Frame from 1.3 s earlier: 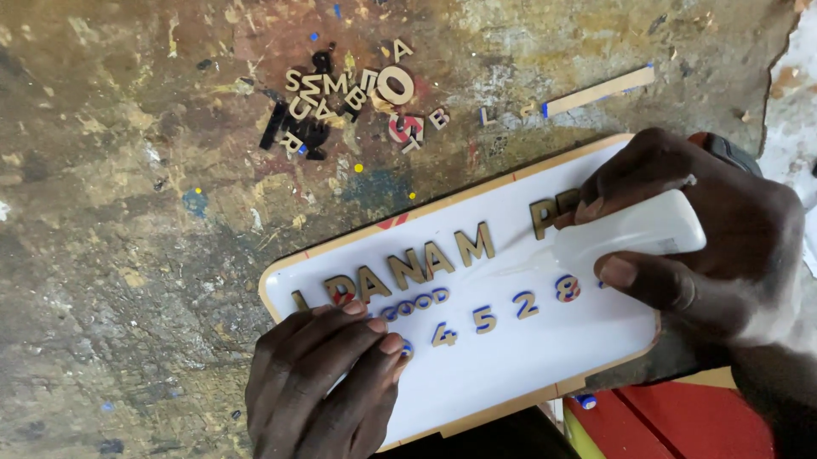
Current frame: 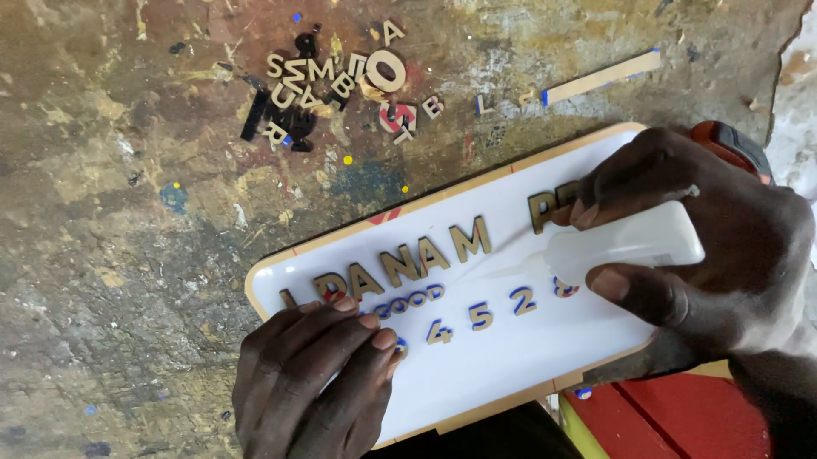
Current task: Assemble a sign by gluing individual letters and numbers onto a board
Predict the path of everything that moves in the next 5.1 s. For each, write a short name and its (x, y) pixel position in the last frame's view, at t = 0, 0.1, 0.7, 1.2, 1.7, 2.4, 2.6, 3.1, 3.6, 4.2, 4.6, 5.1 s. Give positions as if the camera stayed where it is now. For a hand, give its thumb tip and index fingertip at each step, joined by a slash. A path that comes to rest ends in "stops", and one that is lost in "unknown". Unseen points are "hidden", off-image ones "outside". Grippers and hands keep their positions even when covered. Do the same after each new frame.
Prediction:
white glue bottle: (623, 244) (626, 243) (622, 251) (705, 170) (639, 49) (600, 8) stops
white sign board with tan border: (466, 283) (466, 283) (466, 283) (466, 283) (466, 283) (466, 283) (466, 283) (466, 283) (466, 283) (461, 299) (451, 323) (455, 324)
small blue-edged letter S: hidden hidden hidden hidden hidden hidden (445, 385) (446, 386) (451, 381) (474, 351) (457, 325) (444, 318)
left hand: (393, 357)/(390, 338) (393, 357)/(390, 338) (395, 356)/(392, 338) (389, 360)/(389, 337) (400, 375)/(402, 358) (429, 395)/(431, 377) (430, 389)/(432, 373) (435, 389)/(435, 364) (435, 377)/(429, 357) (420, 374)/(416, 351) (404, 361)/(397, 333) (394, 346)/(395, 322)
right hand: (595, 279)/(591, 210) (595, 279)/(591, 213) (598, 282)/(588, 223) (712, 207)/(689, 158) (602, 94)/(652, 10) (466, 398)/(445, 388) (465, 388)/(457, 382) (473, 402)/(468, 403) (479, 395)/(470, 396) (485, 357)/(479, 343) (467, 331)/(460, 311) (457, 332)/(445, 312)

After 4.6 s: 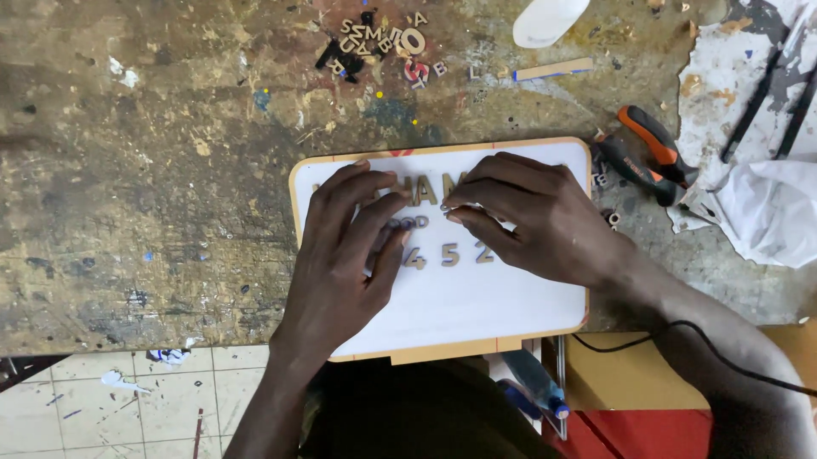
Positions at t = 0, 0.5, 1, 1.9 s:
right hand: (452, 212)/(449, 201) (445, 227)/(438, 213) stops

